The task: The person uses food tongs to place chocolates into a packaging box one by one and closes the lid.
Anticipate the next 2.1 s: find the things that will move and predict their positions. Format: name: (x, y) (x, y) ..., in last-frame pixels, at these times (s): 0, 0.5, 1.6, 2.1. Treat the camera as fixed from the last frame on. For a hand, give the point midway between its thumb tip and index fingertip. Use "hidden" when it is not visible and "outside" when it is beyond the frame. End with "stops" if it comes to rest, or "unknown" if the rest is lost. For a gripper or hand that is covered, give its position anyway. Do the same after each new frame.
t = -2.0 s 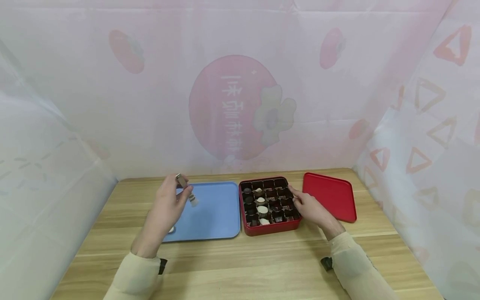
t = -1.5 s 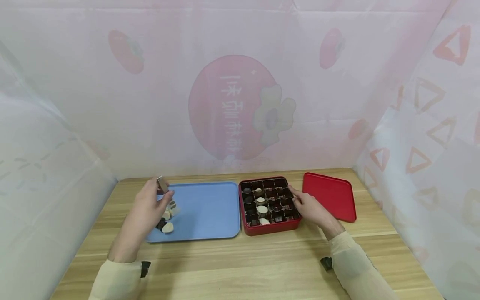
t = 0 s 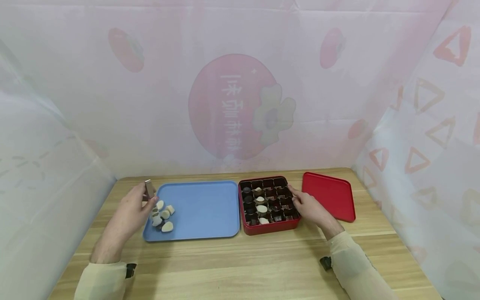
metal food tongs: (152, 200) (156, 200) (179, 200) (200, 190)
oval dark chocolate: hidden (163, 219) (188, 214) (210, 201)
left hand: (151, 197) (155, 195) (176, 195) (194, 186)

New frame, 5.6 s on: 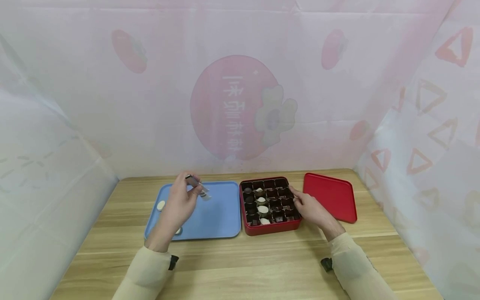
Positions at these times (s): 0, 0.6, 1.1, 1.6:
metal food tongs: (198, 187) (176, 194) (170, 202) (170, 204)
left hand: (195, 183) (174, 192) (168, 199) (168, 200)

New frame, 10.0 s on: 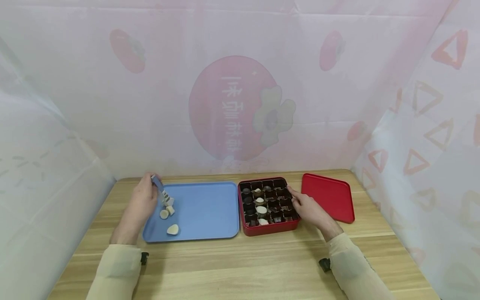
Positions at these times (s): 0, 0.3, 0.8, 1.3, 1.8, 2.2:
metal food tongs: (162, 189) (160, 190) (163, 190) (172, 188) (198, 183) (218, 183)
oval white chocolate: (170, 201) (170, 201) (172, 201) (182, 199) (210, 190) (230, 191)
left hand: (152, 181) (157, 186) (160, 186) (168, 186) (195, 182) (216, 183)

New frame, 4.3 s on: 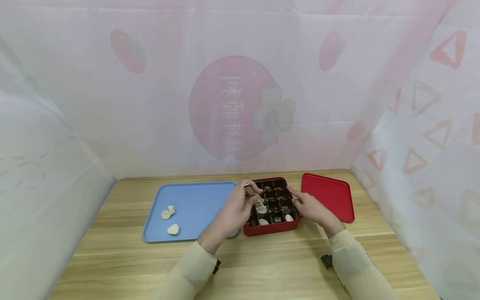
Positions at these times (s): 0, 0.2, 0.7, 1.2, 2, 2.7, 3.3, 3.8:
metal food tongs: (254, 196) (242, 192) (213, 184) (188, 180) (165, 183) (167, 192) (186, 187) (213, 182)
square white chocolate: (171, 209) (171, 209) (171, 209) (171, 209) (171, 209) (172, 209) (192, 203) (222, 195)
left hand: (252, 194) (239, 190) (212, 182) (186, 178) (162, 181) (164, 186) (183, 182) (207, 179)

